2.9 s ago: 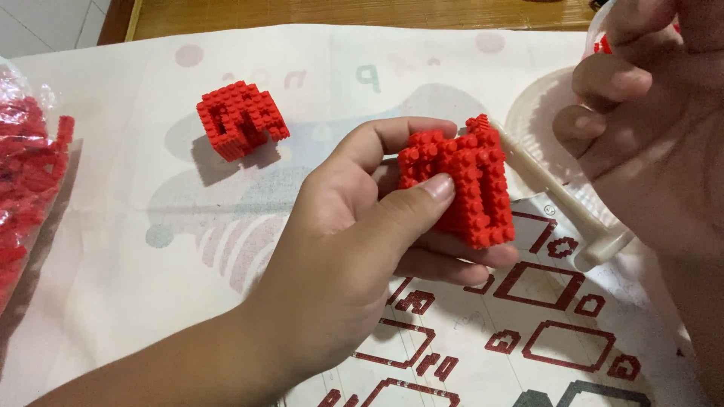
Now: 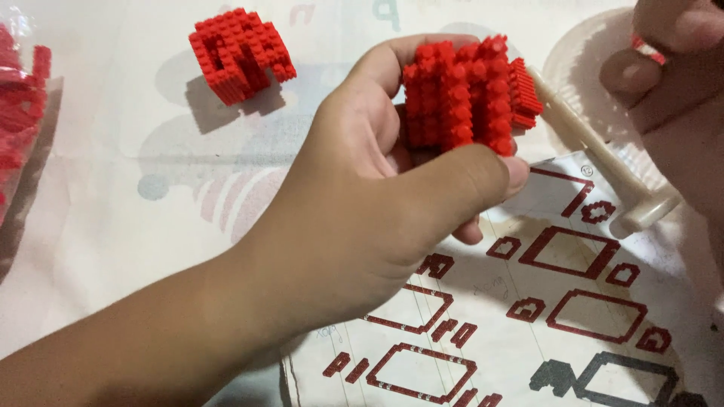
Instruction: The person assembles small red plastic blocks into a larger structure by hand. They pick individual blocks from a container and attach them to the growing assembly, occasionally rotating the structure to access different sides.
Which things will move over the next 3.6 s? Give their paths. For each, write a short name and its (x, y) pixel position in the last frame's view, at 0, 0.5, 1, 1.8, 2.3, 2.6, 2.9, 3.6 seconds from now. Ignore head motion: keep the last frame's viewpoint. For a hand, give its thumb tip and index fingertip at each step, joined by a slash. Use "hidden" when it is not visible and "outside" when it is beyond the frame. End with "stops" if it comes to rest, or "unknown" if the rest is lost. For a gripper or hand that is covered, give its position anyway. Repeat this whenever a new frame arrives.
red block assembly with long slot: (458, 99) (463, 93) (482, 107) (488, 103) (491, 105) (491, 107) (483, 112) (469, 107)
short narrow red brick: hidden hidden outside (601, 36) (599, 44) (598, 45) (592, 53) (573, 87)
left hand: (515, 163)/(491, 65) (463, 102)/(476, 79) (460, 102)/(486, 88) (481, 102)/(488, 70) (488, 105)/(492, 66) (489, 105)/(493, 66) (487, 116)/(492, 73) (467, 100)/(482, 93)

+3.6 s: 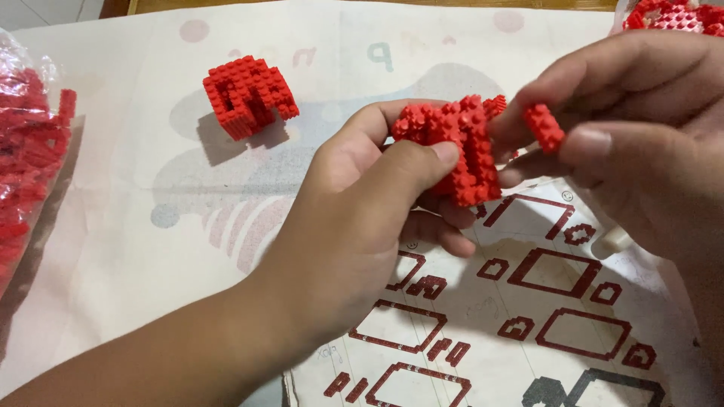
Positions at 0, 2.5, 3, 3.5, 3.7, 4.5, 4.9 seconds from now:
red block assembly with long slot: (450, 147) (432, 137) (435, 138) (438, 134) (442, 132) (437, 124) (443, 130)
left hand: (446, 143)/(462, 134) (491, 167)/(461, 130) (498, 168)/(469, 132) (503, 163)/(469, 122) (509, 157)/(474, 126) (505, 151)/(471, 102) (507, 158)/(470, 105)

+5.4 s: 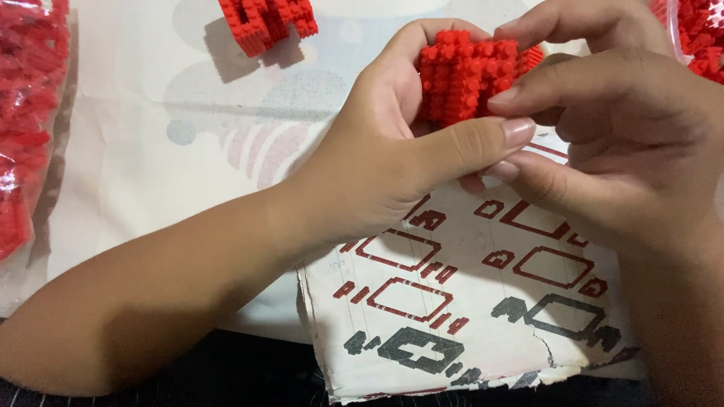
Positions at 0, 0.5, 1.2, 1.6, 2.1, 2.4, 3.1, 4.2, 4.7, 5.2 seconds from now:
left hand: (521, 129)/(499, 53) (526, 141)/(509, 36) (525, 132)/(507, 31) (526, 132)/(510, 31) (525, 134)/(510, 31) (524, 136)/(513, 34) (532, 142)/(511, 31) (528, 135)/(515, 39) (521, 123)/(515, 37) (451, 33)/(487, 29)
right hand: (487, 163)/(512, 100) (502, 146)/(509, 100) (497, 144)/(508, 99) (495, 150)/(511, 100) (493, 154)/(510, 104) (490, 155)/(509, 103) (503, 148)/(533, 59) (488, 154)/(531, 43) (474, 166)/(527, 45) (717, 1)/outside

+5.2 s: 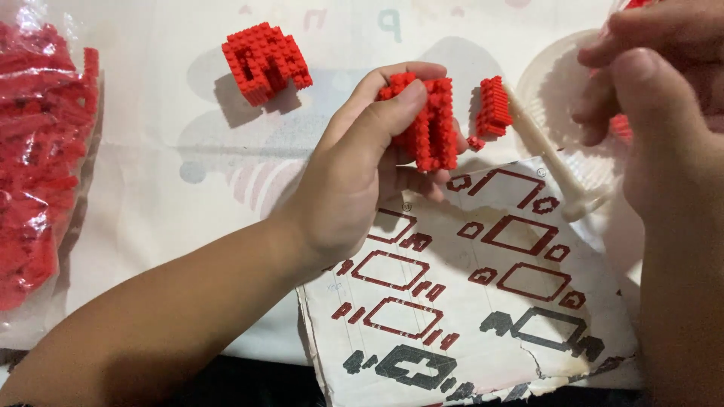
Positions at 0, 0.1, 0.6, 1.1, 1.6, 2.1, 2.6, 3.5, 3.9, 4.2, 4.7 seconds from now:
red block assembly with long slot: (423, 119) (425, 119) (426, 129) (429, 134) (430, 135) (428, 136) (431, 137) (430, 139) (429, 135) (431, 121) (435, 119)
left hand: (415, 93)/(448, 85) (412, 92)/(449, 87) (417, 102)/(447, 95) (424, 107)/(447, 103) (424, 109)/(445, 109) (424, 110)/(442, 108) (424, 109)/(444, 109) (420, 110)/(445, 111) (422, 107)/(445, 109) (464, 143)/(455, 98) (481, 146)/(460, 95)
right hand: (627, 59)/(617, 27) (614, 59)/(614, 36) outside (678, 80)/(676, 48) (657, 82)/(636, 65) (682, 80)/(663, 58) (668, 65)/(654, 41) (656, 58)/(641, 46) (697, 33)/(699, 20) (521, 137)/(532, 131) (473, 162)/(482, 151)

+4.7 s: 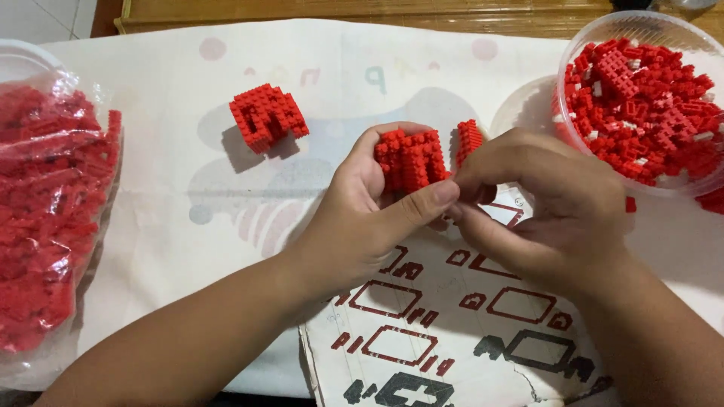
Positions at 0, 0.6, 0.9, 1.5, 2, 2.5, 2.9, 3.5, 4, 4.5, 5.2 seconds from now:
red block assembly with long slot: (412, 162) (410, 160) (410, 163) (413, 163) (423, 168) (424, 197) (418, 200) (416, 202) (420, 208) (423, 213) (425, 214)
tiny red brick: (447, 176) (447, 174) (445, 175) (445, 179) (468, 170) (484, 187) (467, 191) stops
left hand: (448, 185)/(434, 139) (448, 185)/(436, 135) (450, 185)/(434, 135) (430, 167)/(433, 136) (438, 183)/(424, 144) (460, 228)/(454, 163) (449, 222)/(434, 172) (451, 217)/(436, 171) (459, 213)/(458, 162) (456, 212)/(459, 167) (455, 210)/(460, 168)
right hand: (448, 197)/(454, 187) (452, 196)/(457, 182) (452, 196)/(462, 182) (451, 190)/(461, 179) (466, 172)/(478, 162) (487, 187)/(499, 173) (471, 199)/(480, 173) (466, 209)/(475, 185) (466, 208)/(478, 185) (466, 214)/(481, 191) (466, 210)/(482, 196)

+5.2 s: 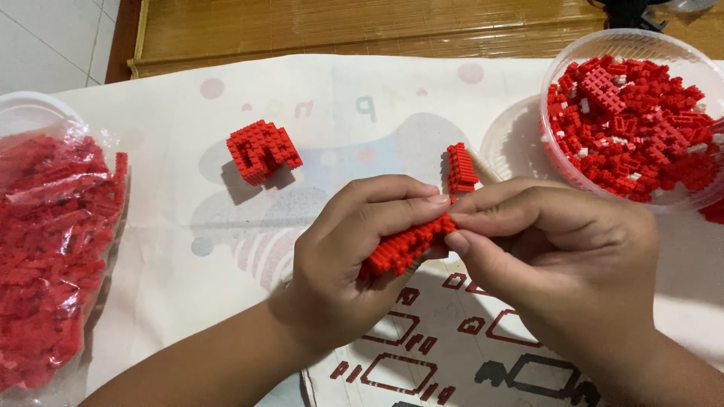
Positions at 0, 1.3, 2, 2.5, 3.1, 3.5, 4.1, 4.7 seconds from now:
red block assembly with long slot: (406, 246) (408, 244) (412, 245) (416, 249) (423, 253) (409, 257) stops
tiny red brick: (448, 224) (448, 225) (449, 225) (454, 230) (458, 234) (450, 236) (454, 240) (453, 240)
left hand: (434, 241)/(434, 202) (436, 240)/(437, 202) (431, 238)/(440, 204) (427, 236)/(445, 211) (429, 244)/(456, 217) (446, 259)/(447, 216) stops
right hand: (448, 239)/(462, 226) (450, 240)/(466, 229) (450, 241)/(467, 233) (451, 244)/(464, 236) (454, 248)/(467, 241) (449, 254)/(461, 244) (449, 259)/(463, 249) (449, 258)/(462, 250)

